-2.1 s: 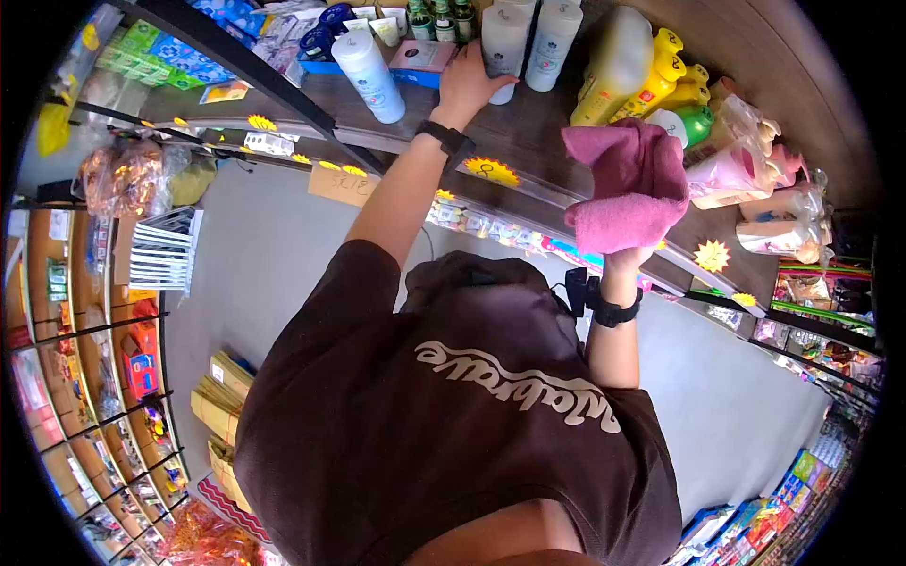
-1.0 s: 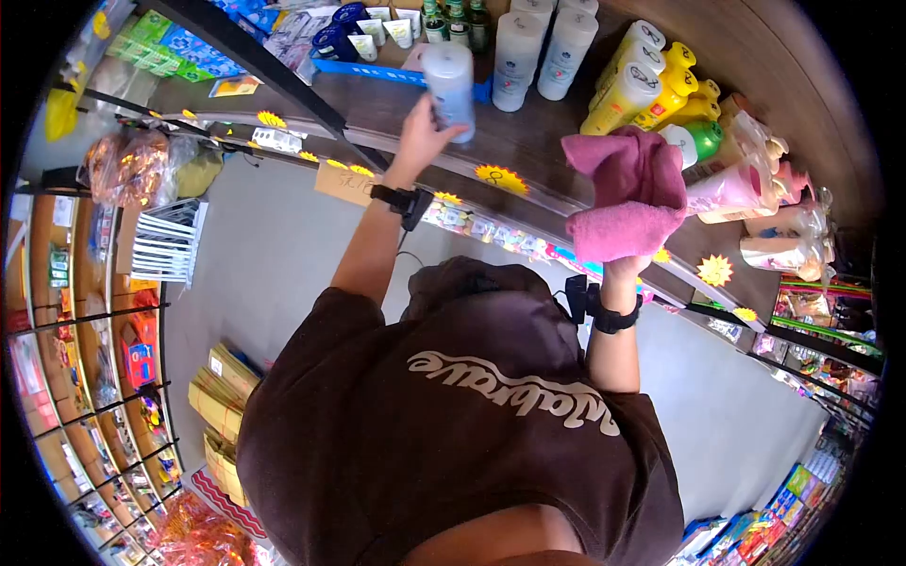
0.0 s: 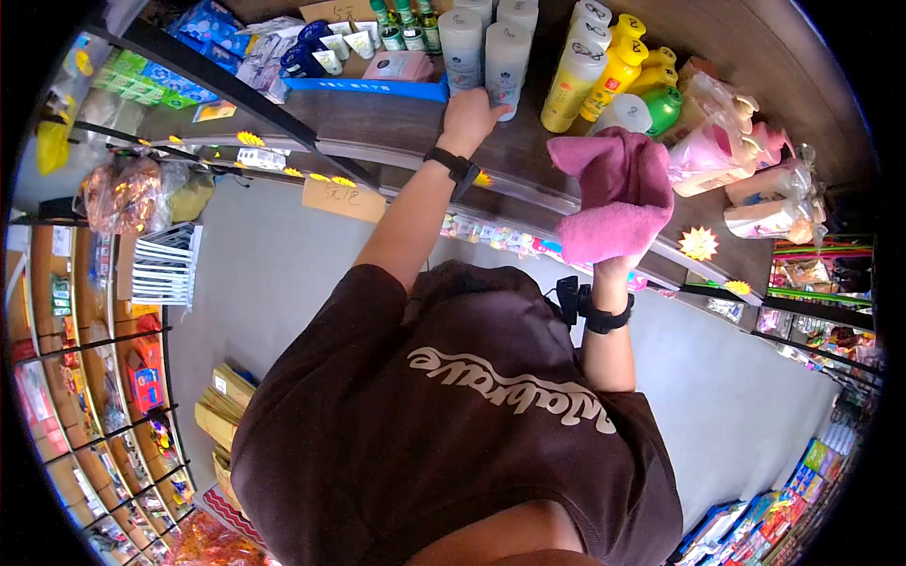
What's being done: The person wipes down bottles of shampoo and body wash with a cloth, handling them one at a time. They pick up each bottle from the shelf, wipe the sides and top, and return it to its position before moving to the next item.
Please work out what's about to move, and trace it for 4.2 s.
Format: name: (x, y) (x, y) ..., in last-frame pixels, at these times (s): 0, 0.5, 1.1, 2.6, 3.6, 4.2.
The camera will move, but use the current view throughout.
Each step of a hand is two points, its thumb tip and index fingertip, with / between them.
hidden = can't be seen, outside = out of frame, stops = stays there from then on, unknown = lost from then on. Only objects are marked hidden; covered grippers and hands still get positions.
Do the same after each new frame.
pink cloth: (616, 195) (644, 207) (672, 219) (618, 188) (501, 182) (569, 175)
pale blue bottle with white cap: (621, 117) (621, 117) (583, 127) (503, 117) (490, 93) (540, 162)
left hand: (509, 105)/(482, 102) (540, 118)/(516, 111) (573, 150)/(551, 115) (513, 140)/(482, 85) (474, 116)/(459, 64) (523, 200)/(527, 155)

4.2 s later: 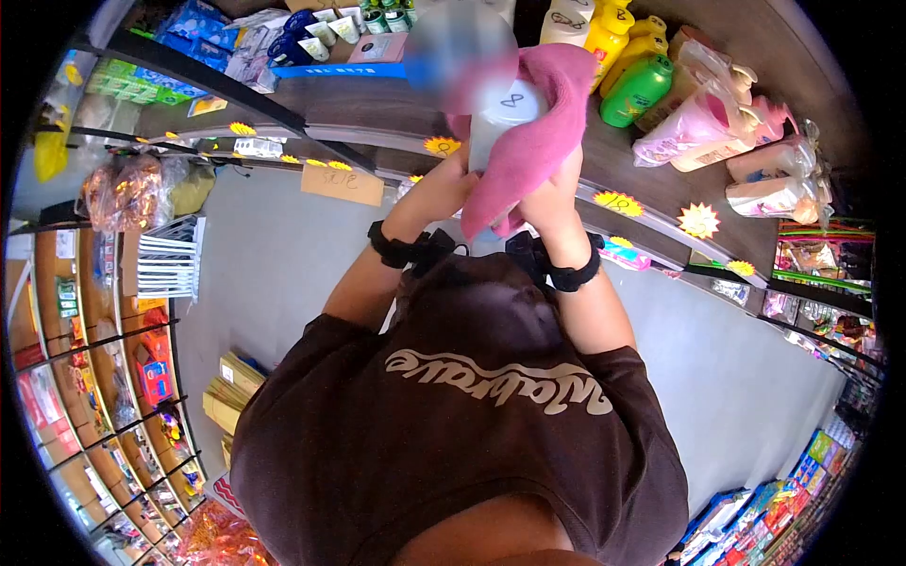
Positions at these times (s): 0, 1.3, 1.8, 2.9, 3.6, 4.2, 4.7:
pink cloth: (538, 141) (569, 153) (598, 138) (577, 148) (554, 62) (586, 126) (597, 153)
pale blue bottle with white cap: (501, 127) (474, 103) (455, 62) (462, 58) stops
yellow bottle with white cap: (565, 28) (565, 28) (565, 28) (565, 28) (560, 46) (561, 89) (570, 99)
left hand: (501, 173)/(505, 127) (495, 122)/(469, 85) (475, 77)/(441, 52) (464, 90)/(438, 67) (464, 101)/(457, 79) (538, 121)/(542, 99) (555, 125)/(558, 92)
right hand: (495, 144)/(504, 110) (580, 151)/(573, 137) (629, 139)/(624, 107) (595, 139)/(606, 109) (535, 48)/(587, 38) (562, 134)/(569, 102) (550, 171)/(567, 122)

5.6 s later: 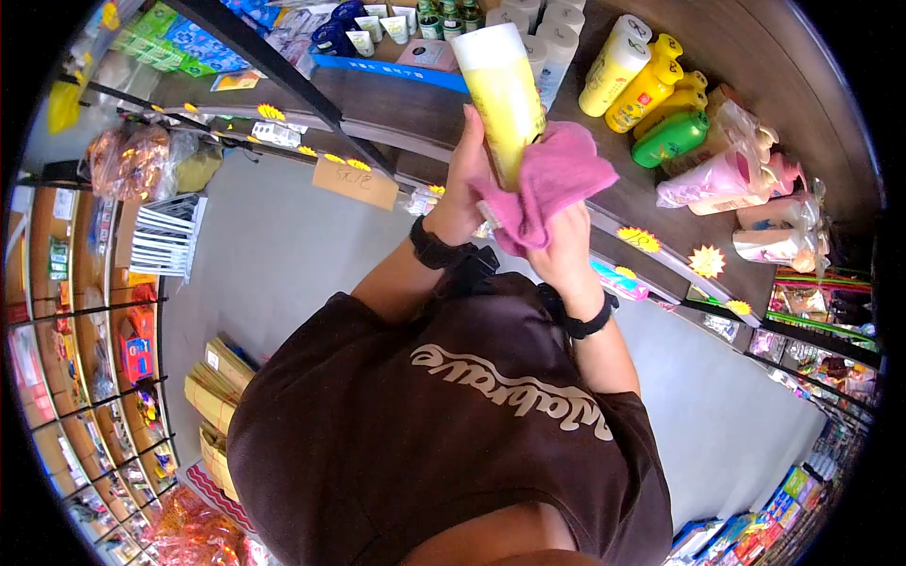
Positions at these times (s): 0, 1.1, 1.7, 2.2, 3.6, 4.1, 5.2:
pink cloth: (549, 180) (638, 182) (635, 222) (639, 238) (663, 152) (702, 172) (607, 231)
yellow bottle with white cap: (504, 102) (577, 197) (626, 174) (626, 165) (679, 159) stops
yellow bottle with white cap: (613, 76) (613, 76) (613, 76) (613, 76) (625, 66) (623, 89) (589, 151)
left hand: (467, 104)/(523, 97) (580, 209)/(582, 160) (626, 203)/(605, 137) (604, 149)/(603, 119) (621, 77)/(602, 41) (634, 109)/(612, 68) (592, 149)/(581, 106)
right hand: (521, 208)/(526, 170) (607, 190)/(632, 168) (594, 214)/(626, 165) (622, 236)/(637, 202) (658, 147)/(675, 140) (682, 167)/(696, 154) (583, 222)/(604, 173)

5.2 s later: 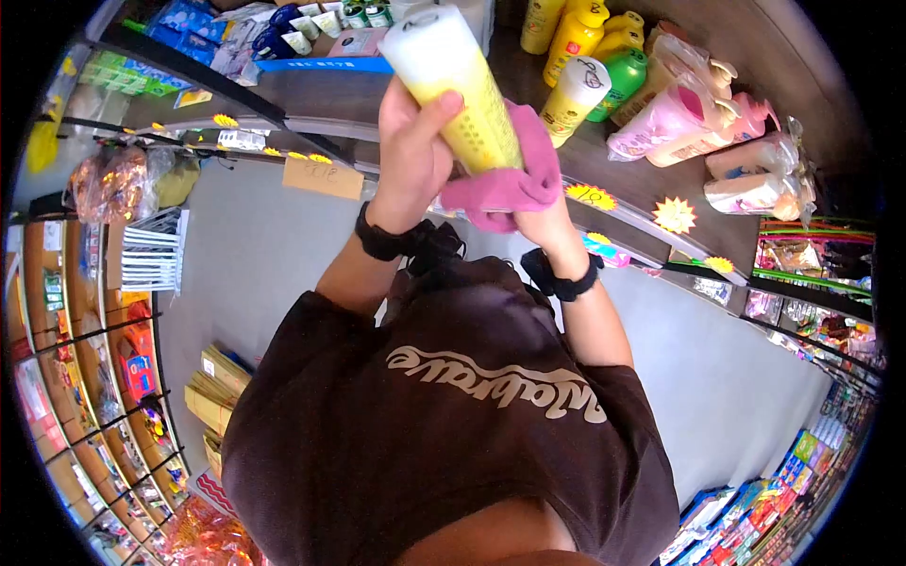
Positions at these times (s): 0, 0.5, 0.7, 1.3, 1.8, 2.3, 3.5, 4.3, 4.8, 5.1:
pink cloth: (515, 181) (564, 158) (583, 135) (578, 127) (515, 141) (533, 142) (635, 124) (645, 111) (646, 118) (637, 123)
yellow bottle with white cap: (456, 96) (531, 118) (509, 148) (475, 159) (417, 70) (444, 71) (545, 92) (571, 83) stops
yellow bottle with white cap: (541, 24) (541, 24) (541, 24) (541, 24) (541, 24) (541, 24) (541, 24) (546, 3) (537, 14) (530, 15)
left hand: (456, 93)/(449, 55) (515, 160)/(504, 88) (513, 193)/(512, 112) (503, 210)/(494, 126) (440, 91)/(470, 68) (460, 97)/(483, 67) (538, 115)/(534, 76) (557, 9)/outside (553, 21)/outside (552, 27)/outside
right hand: (485, 176)/(504, 121) (531, 143)/(552, 108) (555, 128)/(566, 105) (569, 127)/(574, 108) (469, 161)/(500, 113) (481, 155)/(515, 106) (609, 115)/(616, 103) (610, 110)/(620, 95) (619, 116)/(620, 108) (609, 118)/(615, 107)

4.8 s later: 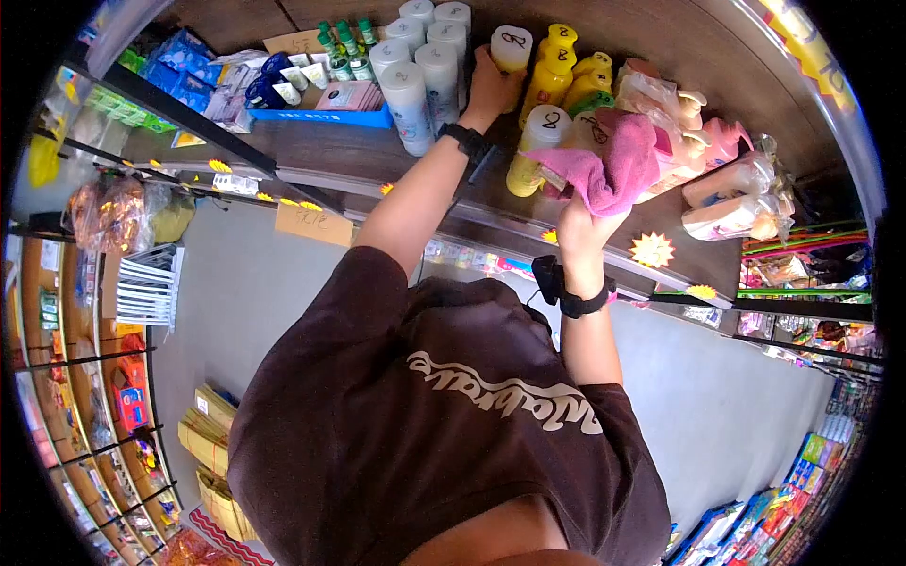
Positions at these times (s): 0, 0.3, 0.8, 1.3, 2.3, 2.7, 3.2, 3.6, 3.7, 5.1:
pink cloth: (606, 166) (597, 172) (515, 186) (522, 205) (465, 213) (492, 197) (523, 177) (486, 203) (482, 196) (420, 184)
yellow bottle with white cap: (508, 64) (499, 69) (466, 183) (463, 212) (418, 134) (425, 128) (480, 141) (430, 127) (445, 113) (370, 108)
left hand: (524, 69)/(492, 43) (519, 79)/(484, 49) (484, 218)/(485, 154) (470, 242)/(467, 173) (393, 155)/(402, 103) (454, 170)/(425, 117) (454, 165)/(461, 131) (409, 134)/(417, 108) (430, 144)/(436, 115) (329, 121)/(366, 91)
right hand: (580, 167)/(581, 159) (570, 170)/(575, 158) (483, 204)/(506, 165) (475, 216)/(498, 178) (431, 206)/(463, 145) (458, 208)/(476, 159) (474, 198)/(482, 156) (457, 227)/(458, 189) (458, 233)/(448, 203) (385, 195)/(406, 152)

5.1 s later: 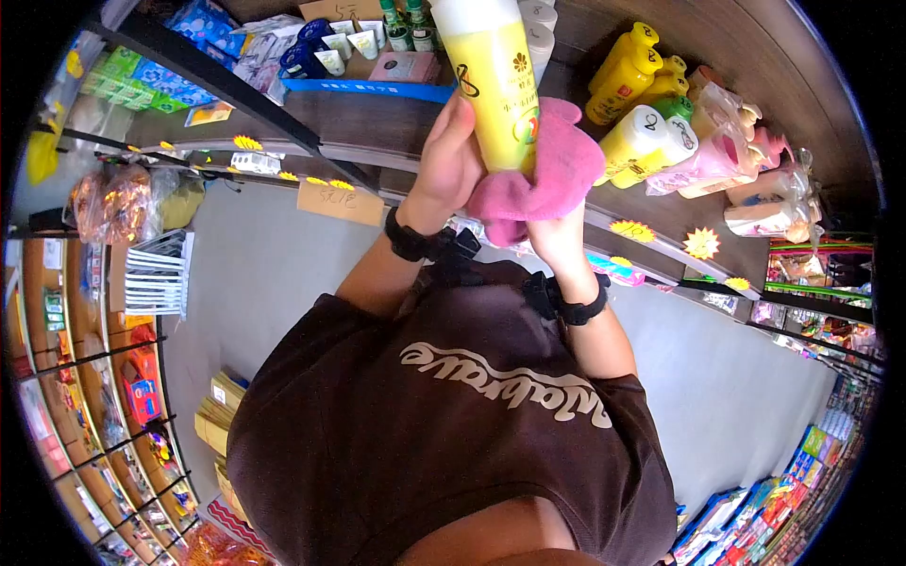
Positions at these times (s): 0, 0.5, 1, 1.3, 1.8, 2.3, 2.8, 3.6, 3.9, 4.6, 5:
pink cloth: (549, 175) (545, 158) (539, 186) (585, 173) (659, 178) (647, 189) (620, 192) (688, 205) (707, 210) (712, 207) (734, 214)
yellow bottle with white cap: (495, 85) (516, 91) (484, 105) (553, 115) (629, 178) (618, 137) (625, 129) (587, 87) (589, 63) (585, 34) (607, 46)
left hand: (462, 92)/(493, 65) (499, 128)/(509, 87) (448, 94)/(484, 71) (538, 152)/(527, 99) (602, 194)/(596, 142) (582, 108)/(594, 89) (617, 153)/(600, 96) (591, 108)/(565, 67) (593, 84)/(570, 46) (593, 61)/(560, 25) (623, 109)/(596, 75)
right hand: (510, 183)/(531, 138) (495, 168)/(511, 124) (512, 205)/(502, 198) (558, 180)/(559, 150) (644, 180)/(651, 144) (631, 191)/(644, 144) (614, 177)/(615, 145) (694, 216)/(701, 200) (724, 231)/(729, 210) (732, 229)/(736, 207) (758, 242)/(763, 221)

